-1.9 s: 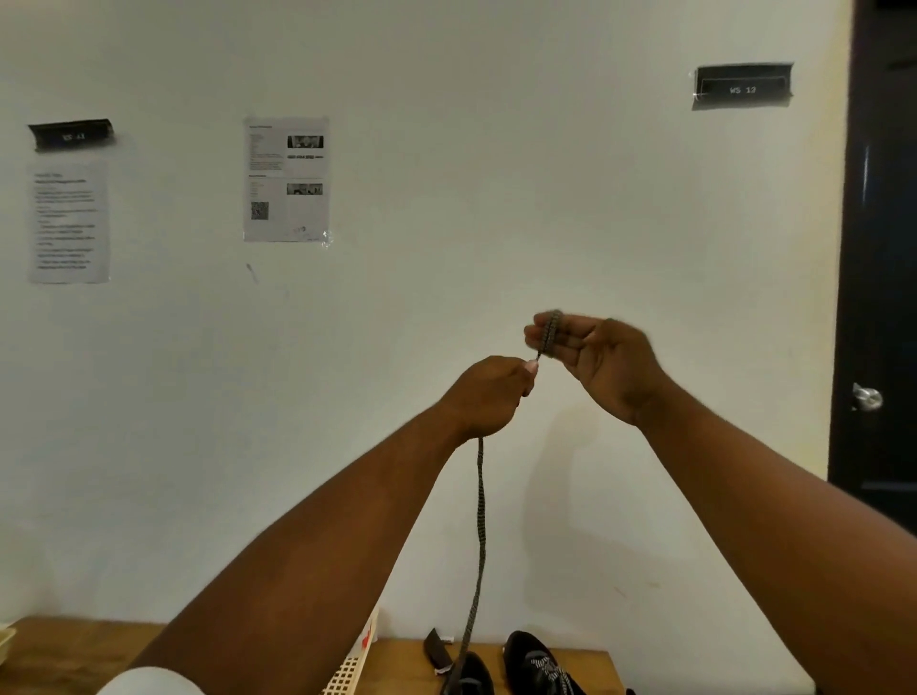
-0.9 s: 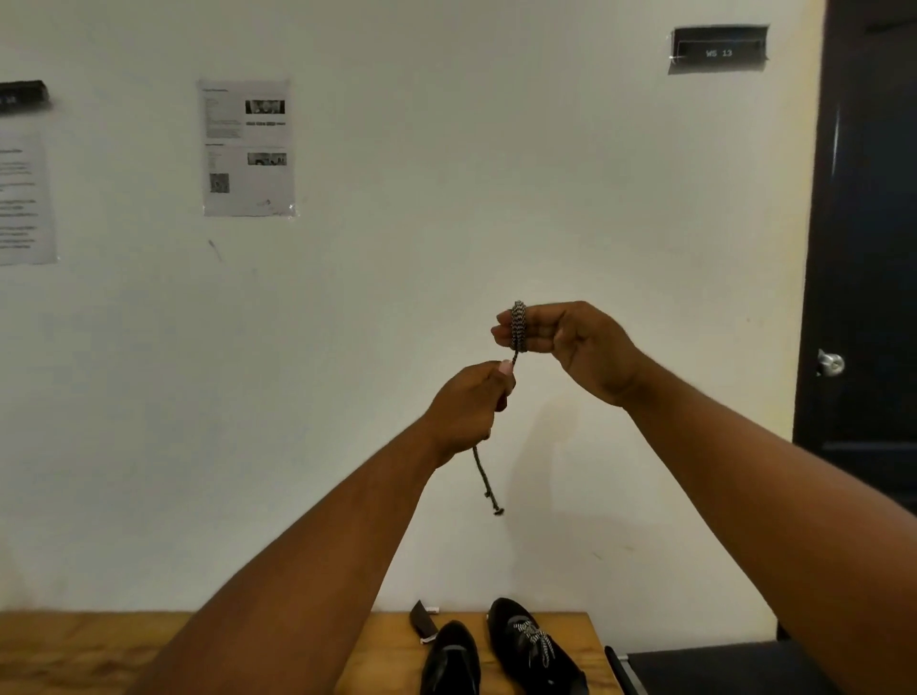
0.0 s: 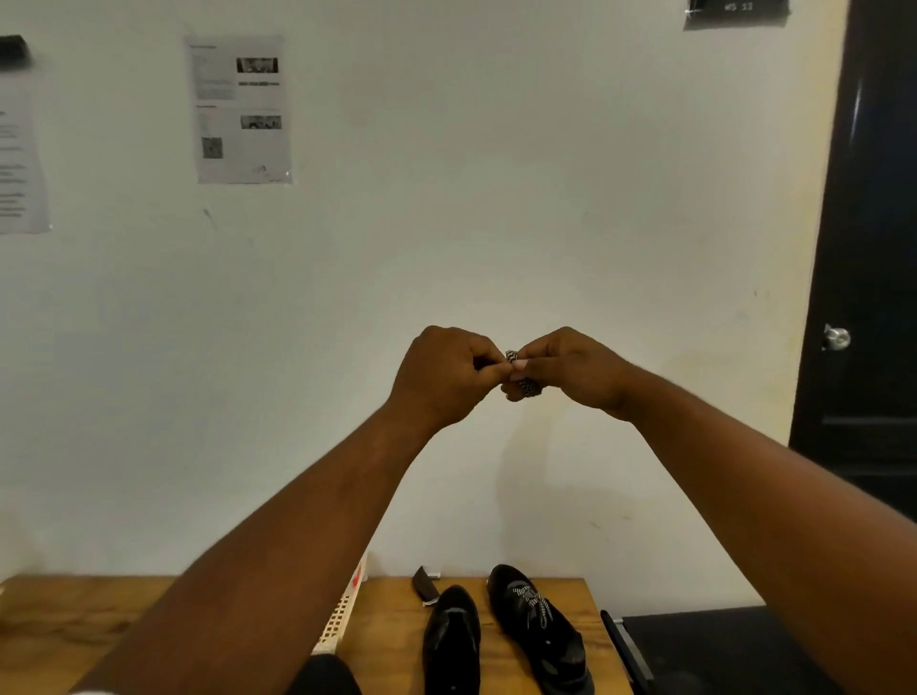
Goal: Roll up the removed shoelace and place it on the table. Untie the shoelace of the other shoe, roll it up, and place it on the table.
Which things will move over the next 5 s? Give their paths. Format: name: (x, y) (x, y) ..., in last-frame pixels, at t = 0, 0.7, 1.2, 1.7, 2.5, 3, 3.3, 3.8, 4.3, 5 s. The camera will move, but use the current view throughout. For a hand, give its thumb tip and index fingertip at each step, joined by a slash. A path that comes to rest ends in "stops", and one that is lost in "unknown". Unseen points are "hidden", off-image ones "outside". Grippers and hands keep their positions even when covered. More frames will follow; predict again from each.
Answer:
black-and-white patterned shoelace: (516, 365) (473, 570) (422, 594) (388, 599) stops
black sneaker: (453, 648) (453, 648) (453, 648) (453, 648) (439, 615) (425, 626) (427, 618) stops
black sneaker: (540, 631) (540, 631) (540, 631) (540, 631) (540, 631) (540, 631) (536, 627) (513, 646) (500, 661) (502, 661)
black-and-white patterned shoelace: (530, 603) (530, 603) (530, 603) (530, 603) (530, 603) (530, 603) (530, 603) (530, 603) (499, 638) (504, 634)
left hand: (514, 363)/(505, 377) (466, 554)/(462, 563) (424, 577)/(415, 581) (386, 572)/(385, 584) (457, 635)/(443, 638) (411, 641)/(403, 647) (476, 609)/(458, 588) (507, 651)/(500, 628) (501, 653)/(487, 616) (499, 651)/(490, 620)
right hand: (514, 364)/(508, 383) (471, 567)/(460, 574) (424, 589)/(422, 593) (390, 595)/(392, 603) (466, 631)/(480, 617) (437, 652)/(432, 635) (516, 583)/(518, 564) (522, 669)/(528, 644) (508, 617)/(504, 614) (530, 573)/(527, 574)

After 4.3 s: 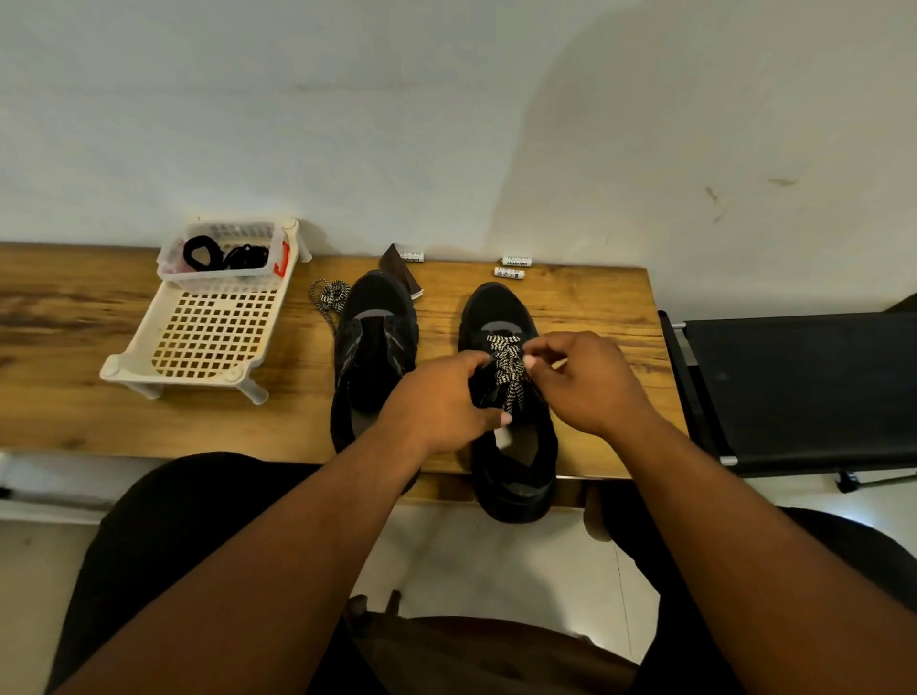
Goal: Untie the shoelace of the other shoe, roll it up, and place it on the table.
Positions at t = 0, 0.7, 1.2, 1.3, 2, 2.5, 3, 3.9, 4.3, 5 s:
left hand: (510, 411)/(491, 347) (506, 403)/(496, 352) (507, 378)/(512, 367) (501, 366)/(504, 365) (425, 304)/(404, 287) (502, 390)/(515, 358) (494, 384)/(498, 348) (487, 357)/(486, 357) (516, 393)/(508, 377) (490, 376)/(489, 333)
right hand: (528, 360)/(522, 349) (583, 295)/(579, 299) (531, 398)/(530, 382) (512, 394)/(522, 382) (599, 316)/(597, 316) (510, 411)/(524, 392) (520, 405)/(533, 394) (517, 405)/(530, 393) (516, 406)/(531, 393) (512, 391)/(522, 358)

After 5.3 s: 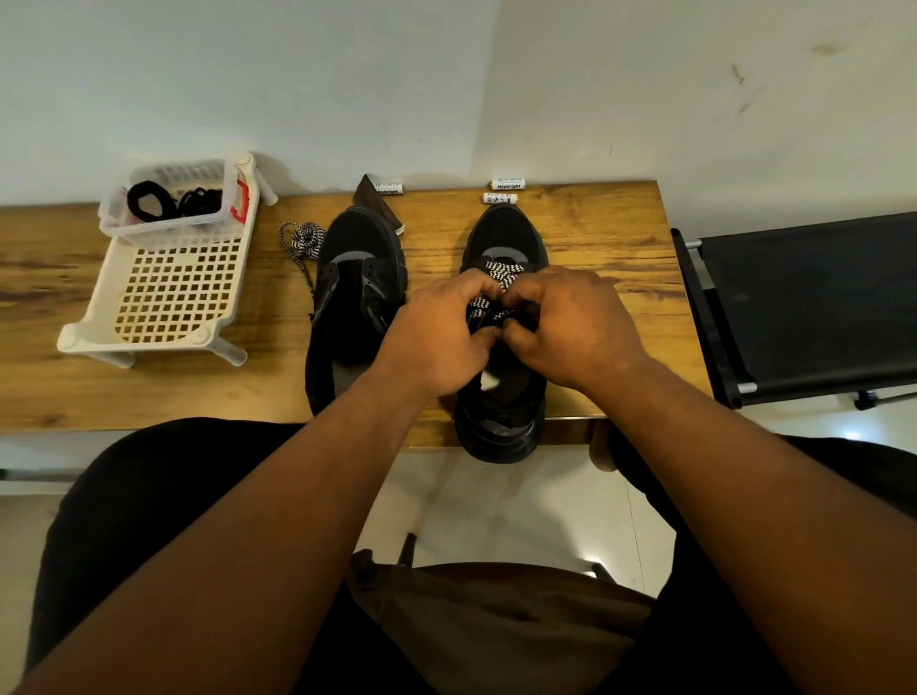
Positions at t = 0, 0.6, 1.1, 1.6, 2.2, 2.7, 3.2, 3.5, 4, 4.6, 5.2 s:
left hand: (495, 332)/(497, 289) (488, 326)/(482, 259) (496, 327)/(489, 272) (494, 327)/(480, 276) (494, 327)/(480, 276) (485, 330)/(477, 270) (496, 349)/(465, 264) (475, 326)/(453, 277) (473, 346)/(455, 280) (485, 344)/(481, 260) (483, 348)/(480, 261)
right hand: (504, 319)/(504, 301) (518, 302)/(511, 288) (518, 289)/(522, 277) (516, 292)/(525, 276) (530, 285)/(537, 273) (561, 267)/(555, 270) (499, 354)/(521, 260) (516, 311)/(519, 285) (519, 324)/(523, 291) (521, 292)/(522, 297) (525, 276)/(515, 278)

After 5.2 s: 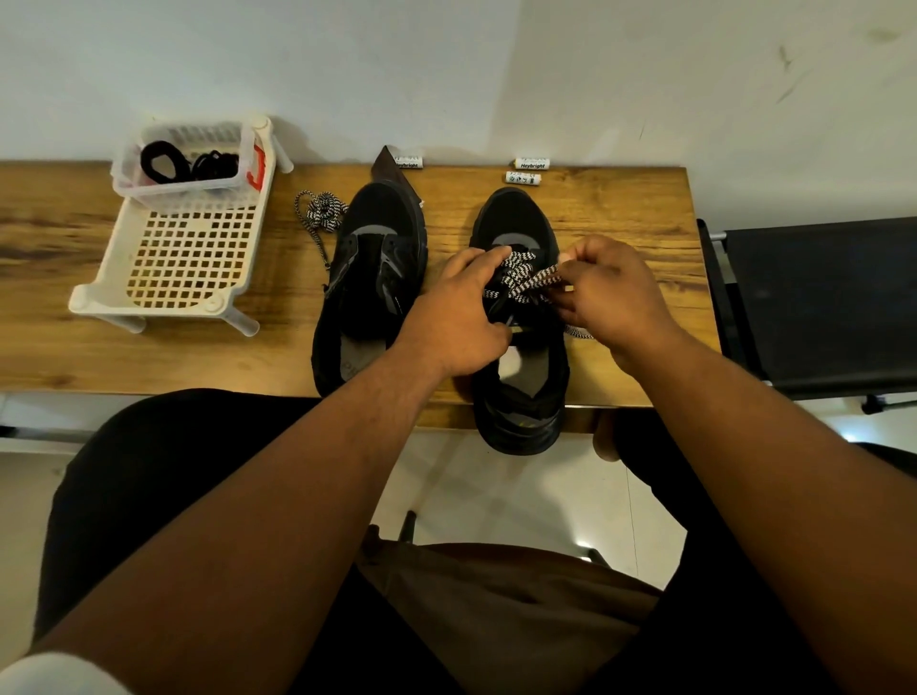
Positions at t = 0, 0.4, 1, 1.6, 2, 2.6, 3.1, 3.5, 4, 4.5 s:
left hand: (502, 331)/(504, 241) (505, 331)/(503, 242) (504, 331)/(503, 241) (505, 331)/(505, 242) (506, 331)/(504, 241) (503, 330)/(506, 242) (516, 309)/(522, 285) (524, 295)/(521, 292) (530, 321)/(533, 286) (516, 275)/(507, 282)
right hand: (551, 260)/(541, 261) (548, 256)/(550, 268) (537, 254)/(542, 260) (518, 283)/(527, 272) (575, 242)/(565, 256) (620, 247)/(612, 248) (536, 324)/(543, 304) (542, 325)/(553, 318) stops

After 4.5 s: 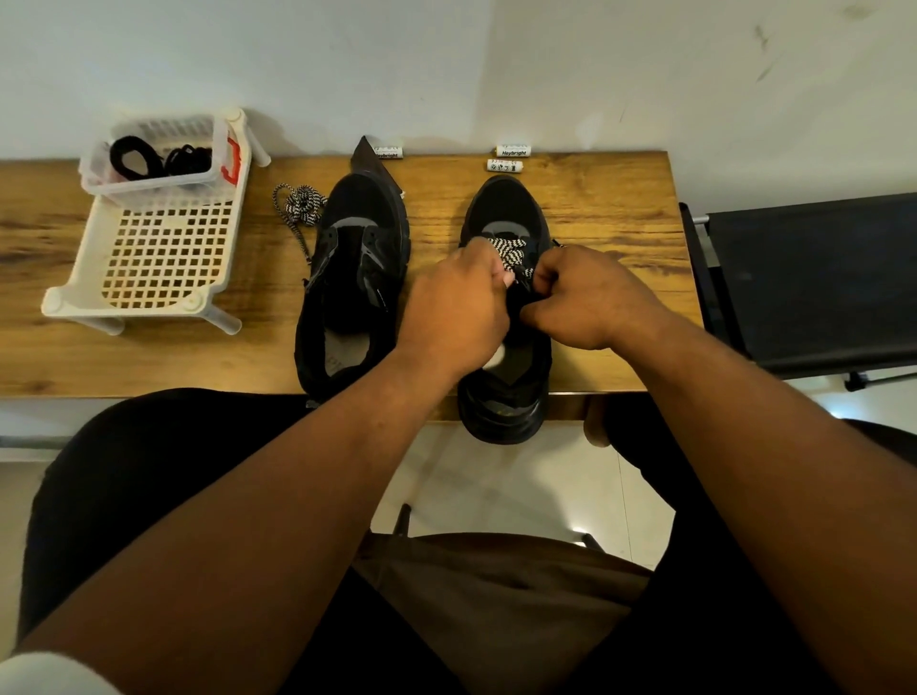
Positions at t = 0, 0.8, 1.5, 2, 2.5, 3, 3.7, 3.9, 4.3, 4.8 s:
black sneaker: (510, 310) (510, 314) (510, 313) (504, 313) (501, 322) (498, 329) (502, 323) stops
black-and-white patterned shoelace: (512, 261) (509, 258) (508, 258) (503, 263) (511, 264) (496, 274) (502, 271) (501, 268) (508, 268) (517, 268)
left hand: (499, 263)/(490, 271) (499, 270)/(496, 272) (512, 276)/(507, 277) (482, 261)/(466, 219) (507, 290)/(499, 273) (468, 266)/(471, 270) (482, 256)/(480, 258) (496, 276)/(494, 227) (492, 262)/(487, 267) (516, 302)/(512, 271)

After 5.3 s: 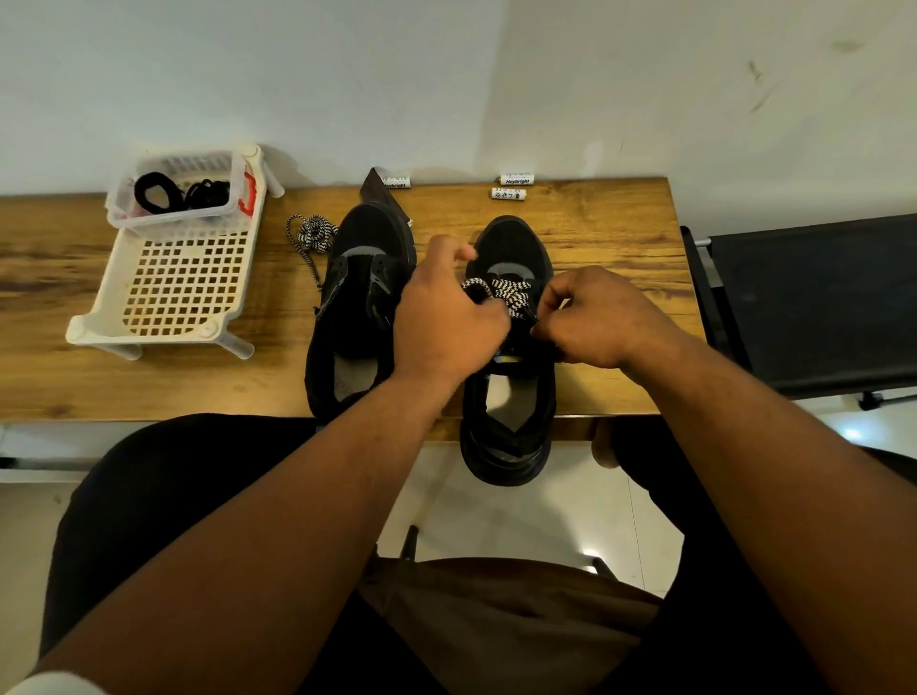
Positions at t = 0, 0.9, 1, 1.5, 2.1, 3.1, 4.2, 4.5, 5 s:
black-and-white patterned shoelace: (504, 295) (498, 300) (497, 289) (490, 318) (507, 307) (504, 310) (510, 308) (503, 310) (500, 309)
left hand: (490, 299)/(478, 269) (462, 263)/(414, 206) (474, 284)/(439, 191) (511, 360)/(502, 291) (505, 357)/(504, 295) stops
right hand: (538, 329)/(535, 325) (522, 328)/(525, 298) (512, 334)/(512, 293) (511, 320)/(511, 288) (519, 310)/(513, 294) (521, 303)/(532, 313) (531, 287)/(537, 298) (517, 297)/(526, 291) (513, 304)/(517, 311)

